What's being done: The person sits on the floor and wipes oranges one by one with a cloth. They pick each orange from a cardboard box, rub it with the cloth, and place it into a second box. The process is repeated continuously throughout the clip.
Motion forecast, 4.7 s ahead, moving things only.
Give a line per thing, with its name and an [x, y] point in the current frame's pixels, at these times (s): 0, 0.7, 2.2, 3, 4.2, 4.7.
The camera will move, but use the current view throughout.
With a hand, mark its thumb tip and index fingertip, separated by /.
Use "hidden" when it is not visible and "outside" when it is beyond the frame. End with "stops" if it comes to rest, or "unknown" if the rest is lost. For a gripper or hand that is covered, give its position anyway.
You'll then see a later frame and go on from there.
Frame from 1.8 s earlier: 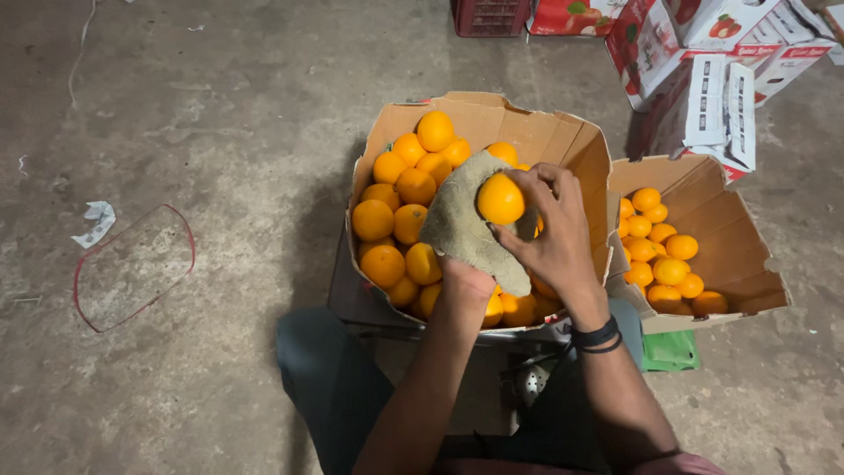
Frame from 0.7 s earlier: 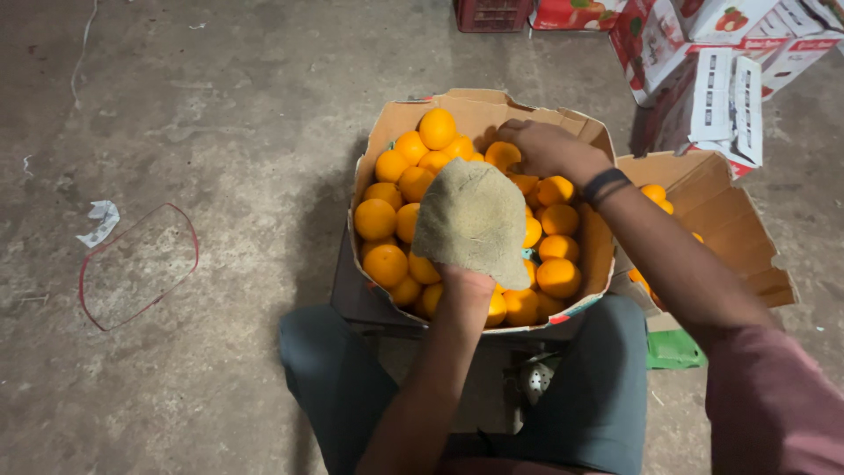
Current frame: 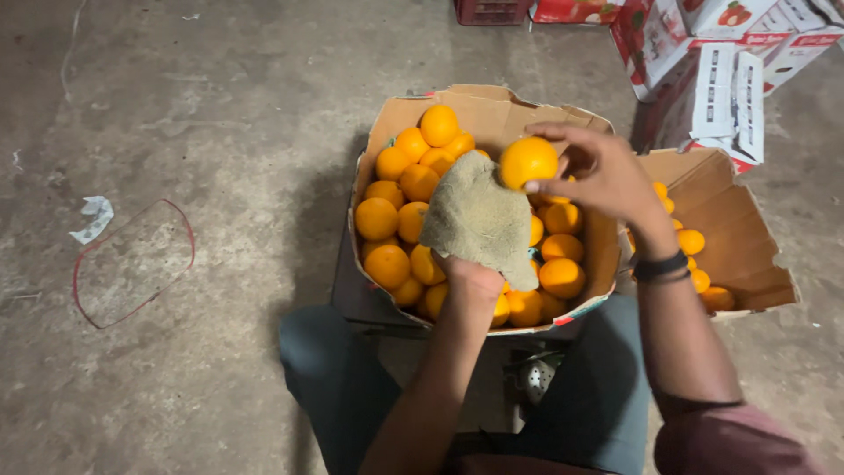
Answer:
grey-green wiping cloth: [477, 220] [474, 232] [462, 240] [457, 237] [460, 240] [462, 246]
orange: [529, 164] [500, 210] [498, 224] [489, 237] [493, 226] [502, 244]
left hand: [447, 200]/[478, 177] [454, 195]/[483, 175] [445, 208]/[475, 190] [444, 209]/[474, 188] [437, 215]/[469, 190] [449, 213]/[480, 197]
right hand: [530, 191]/[528, 137] [504, 211]/[510, 188] [493, 243]/[505, 197] [494, 246]/[489, 208] [482, 243]/[504, 195] [485, 257]/[492, 212]

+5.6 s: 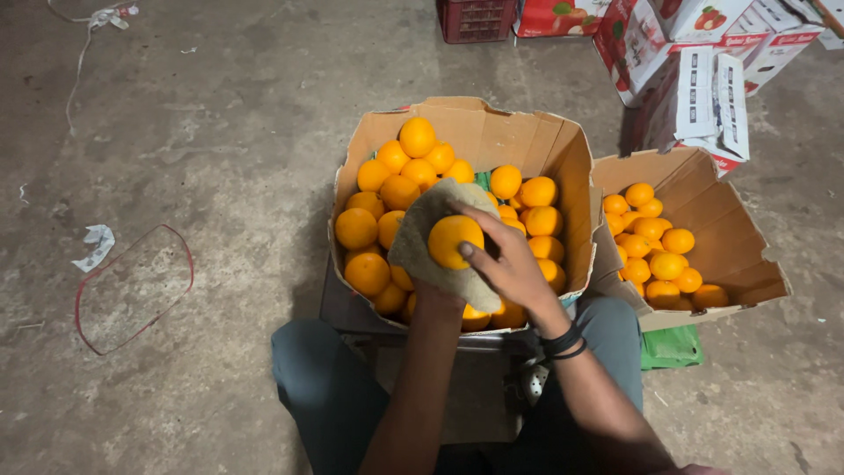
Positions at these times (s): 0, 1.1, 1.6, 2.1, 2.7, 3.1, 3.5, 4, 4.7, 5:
orange: [455, 241] [457, 241] [464, 234] [467, 224] [463, 228] [458, 249] [454, 231] [459, 225] [460, 235] [466, 237]
right hand: [459, 249]/[454, 207] [460, 262]/[459, 215] [458, 255]/[466, 209] [471, 232]/[479, 199] [478, 231]/[480, 198] [461, 259]/[463, 208] [452, 257]/[464, 205] [465, 244]/[478, 205] [459, 256]/[471, 212] [477, 245]/[480, 208]

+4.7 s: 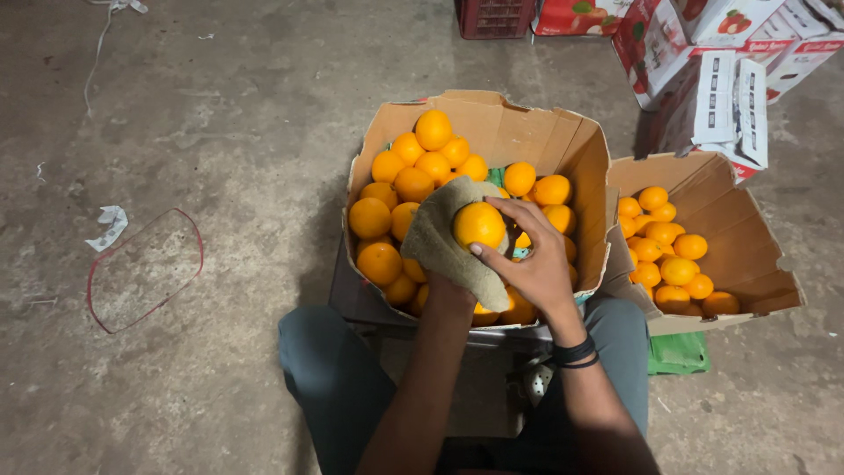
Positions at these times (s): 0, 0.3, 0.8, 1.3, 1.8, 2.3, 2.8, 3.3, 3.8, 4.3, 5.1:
orange: [479, 228] [484, 231] [482, 236] [494, 245] [490, 224] [484, 207] [498, 190] [482, 213] [481, 234] stops
right hand: [477, 249]/[491, 206] [495, 239]/[500, 202] [479, 251]/[486, 207] [492, 251]/[487, 217] [493, 242]/[495, 188] [484, 236]/[493, 185] [483, 218]/[501, 167] [487, 234]/[488, 186] [487, 258]/[481, 208] [478, 259]/[478, 203] [487, 245]/[492, 212]

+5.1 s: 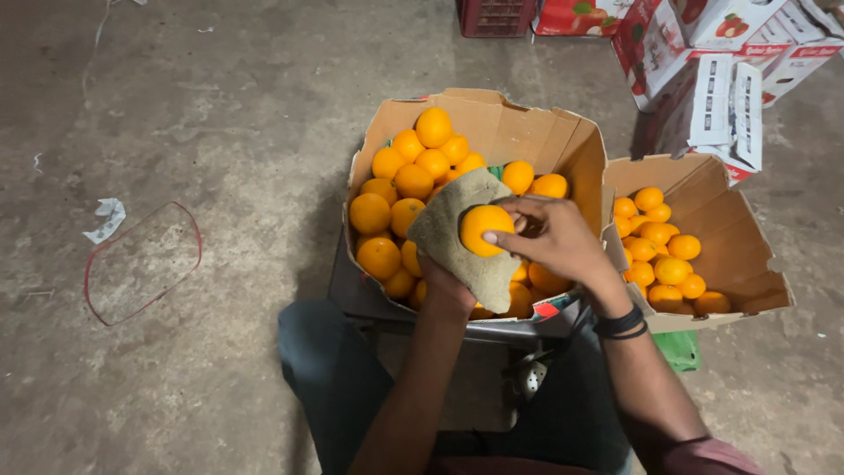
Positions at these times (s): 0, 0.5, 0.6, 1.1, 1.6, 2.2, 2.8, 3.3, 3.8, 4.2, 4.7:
orange: [487, 230] [483, 212] [485, 208] [475, 226] [488, 229] [482, 232] [479, 237] [577, 168] [642, 213] [704, 256] [704, 256]
orange: [433, 127] [433, 127] [433, 127] [433, 127] [433, 127] [433, 127] [433, 127] [433, 127] [433, 127] [428, 128] [480, 148]
left hand: [423, 216]/[480, 193] [422, 216]/[467, 187] [429, 213]/[470, 187] [422, 214]/[465, 187] [430, 214]/[475, 188] [422, 223]/[472, 192] [417, 227]/[462, 197] [409, 236]/[453, 205] [412, 235]/[455, 210] [403, 249]/[448, 214] [410, 236]/[453, 207]
right hand: [491, 240]/[496, 208] [484, 240]/[492, 180] [486, 234]/[492, 175] [481, 255]/[476, 192] [484, 253]/[481, 200] [482, 253]/[479, 201] [489, 261]/[472, 212] [565, 193]/[592, 146] [577, 163]/[590, 134] [443, 144]/[416, 135] [490, 174]/[477, 129]

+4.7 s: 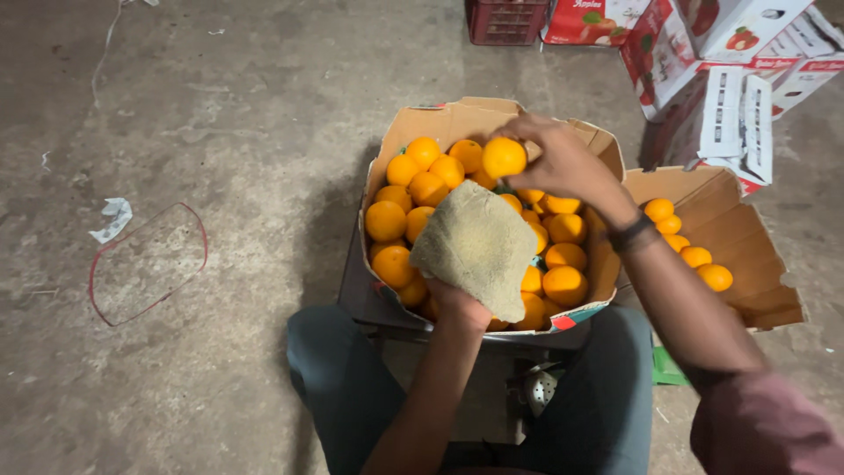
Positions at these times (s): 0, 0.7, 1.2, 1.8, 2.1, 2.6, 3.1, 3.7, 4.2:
orange: [504, 157] [506, 260] [509, 251] [496, 250] [498, 238] [501, 247] [508, 262] stops
left hand: [422, 240]/[467, 212] [445, 236]/[495, 215] [439, 240]/[478, 215] [437, 238]/[472, 214] [436, 235]/[477, 214] [439, 240]/[480, 217] [446, 239]/[480, 219] [451, 239]/[490, 220] [447, 235]/[489, 217]
right hand: [507, 180]/[494, 135] [502, 268]/[496, 230] [499, 279]/[498, 225] [489, 277]/[498, 220] [494, 261]/[513, 215] [520, 256]/[509, 219] [511, 282]/[509, 233] [516, 269]/[509, 226] [517, 281]/[513, 228]

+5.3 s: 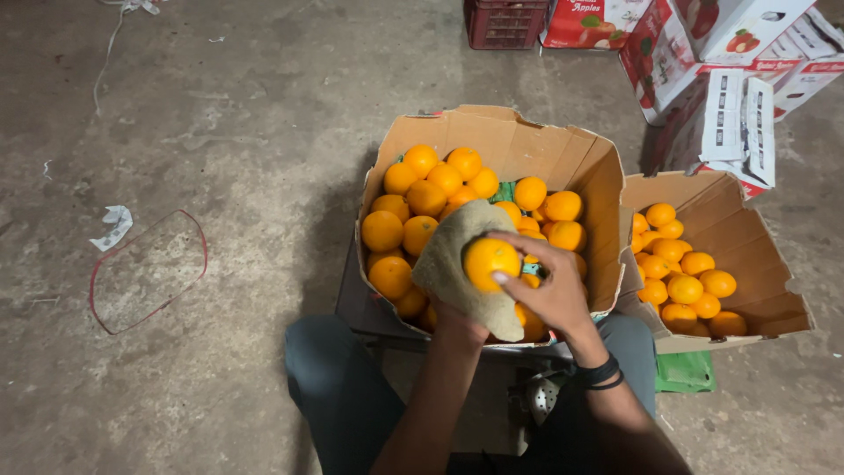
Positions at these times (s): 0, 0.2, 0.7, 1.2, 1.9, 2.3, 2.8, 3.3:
orange: [492, 264] [493, 265] [491, 280] [487, 241] [482, 246] [484, 251] [487, 260] [491, 244]
right hand: [497, 277]/[495, 239] [508, 258]/[497, 232] [501, 292]/[482, 247] [480, 273]/[492, 220] [481, 274]/[494, 225] [495, 260]/[510, 216] [505, 248]/[493, 231] [493, 269]/[507, 228]

